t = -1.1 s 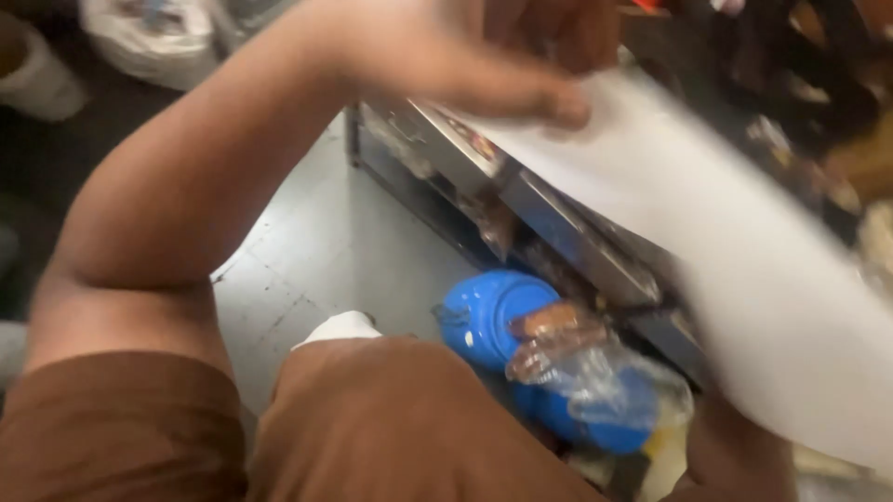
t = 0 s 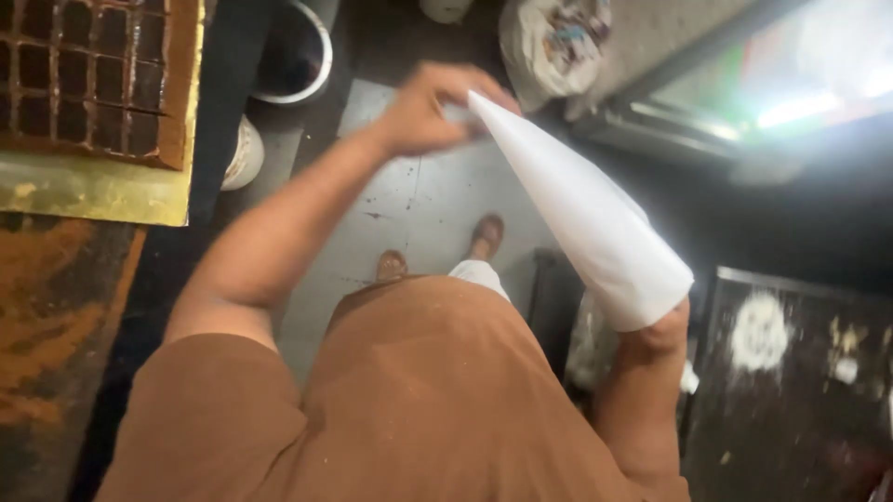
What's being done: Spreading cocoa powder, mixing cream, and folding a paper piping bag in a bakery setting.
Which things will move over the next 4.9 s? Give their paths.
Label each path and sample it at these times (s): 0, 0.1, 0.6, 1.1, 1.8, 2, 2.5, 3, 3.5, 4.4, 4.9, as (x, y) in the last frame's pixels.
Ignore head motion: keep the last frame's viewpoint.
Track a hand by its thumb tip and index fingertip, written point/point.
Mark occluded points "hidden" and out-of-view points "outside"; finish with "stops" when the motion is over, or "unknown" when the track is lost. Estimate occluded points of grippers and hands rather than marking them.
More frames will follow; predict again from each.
white paper piping cone: (593, 223) (598, 171) outside outside outside (196, 19) (255, 337) (208, 456) outside outside outside
left hand: (496, 130)/(509, 114) (494, 98)/(501, 80) outside outside outside (106, 60)/(98, 105) (207, 424)/(216, 440) outside outside outside outside
right hand: (620, 264)/(624, 238) (631, 228)/(631, 205) (538, 23)/(518, 17) outside outside (231, 72)/(158, 79) (277, 380)/(248, 412) (240, 454)/(219, 490) (6, 491)/outside outside outside

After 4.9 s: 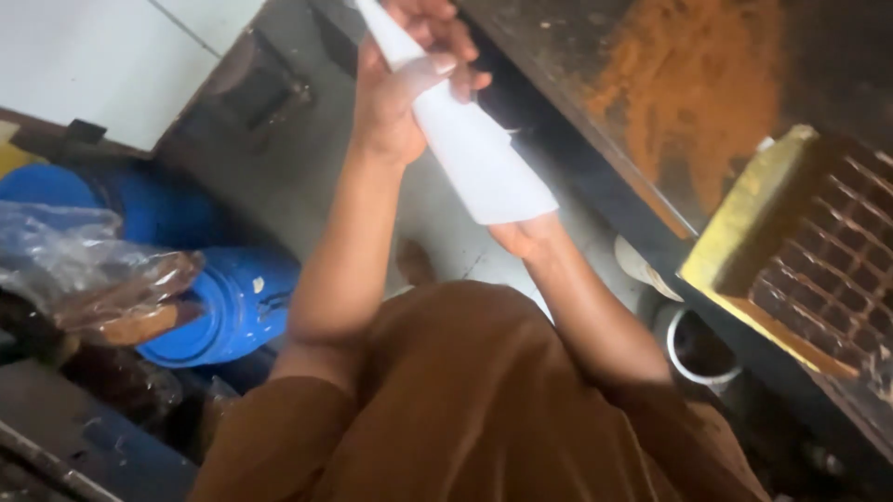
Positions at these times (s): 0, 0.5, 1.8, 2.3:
white paper piping cone: (463, 139) (547, 167) (575, 201) (614, 255)
right hand: (503, 156)/(476, 138) (600, 230)/(596, 208) (565, 217)/(561, 158) (709, 387)/(732, 396)

